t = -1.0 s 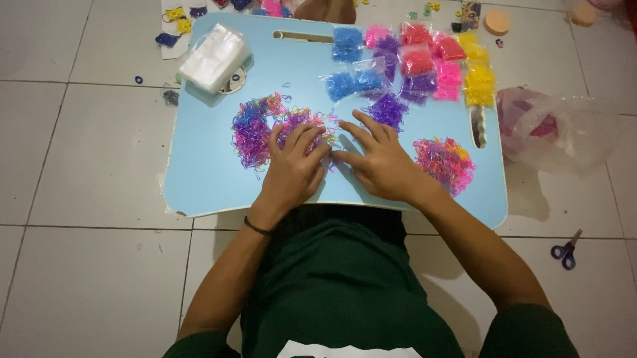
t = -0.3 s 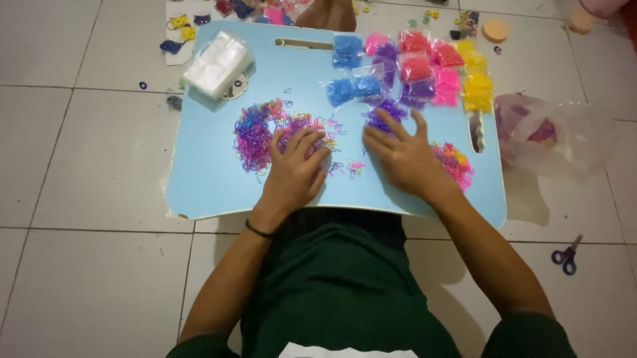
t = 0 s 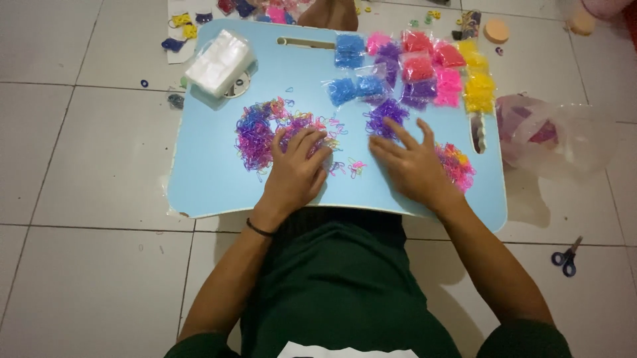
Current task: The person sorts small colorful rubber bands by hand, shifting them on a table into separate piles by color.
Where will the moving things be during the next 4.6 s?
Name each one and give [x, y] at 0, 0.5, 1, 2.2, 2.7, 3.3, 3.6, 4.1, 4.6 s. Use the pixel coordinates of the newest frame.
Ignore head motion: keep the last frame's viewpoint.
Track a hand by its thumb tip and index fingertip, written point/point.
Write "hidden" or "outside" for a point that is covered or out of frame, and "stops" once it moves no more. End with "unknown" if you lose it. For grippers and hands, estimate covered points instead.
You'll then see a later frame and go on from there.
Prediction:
left hand: [324, 164]/[332, 152] [321, 162]/[331, 154] [326, 166]/[336, 165] [327, 164]/[333, 160] [327, 164]/[334, 160] [325, 163]/[331, 160] [324, 163]/[331, 157] [327, 164]/[334, 158] [326, 168]/[340, 156]
right hand: [384, 155]/[368, 147] [367, 167]/[351, 154] [346, 172]/[342, 162] [341, 183]/[339, 164] [340, 186]/[338, 163] [335, 199]/[332, 168] [342, 184]/[342, 157] [346, 175]/[349, 157] [345, 178]/[347, 156]

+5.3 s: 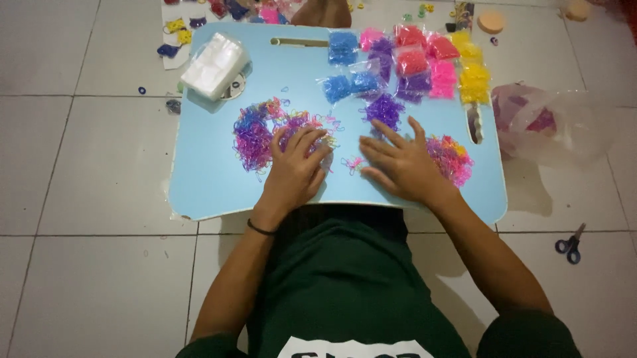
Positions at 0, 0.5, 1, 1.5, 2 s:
large pile of mixed-color rubber bands: [278, 134] [278, 134] [278, 134] [294, 136] [290, 135]
left hand: [324, 164]/[334, 151] [324, 163]/[334, 152] [271, 128]/[282, 121] [307, 151]/[307, 128] [323, 147]/[329, 125]

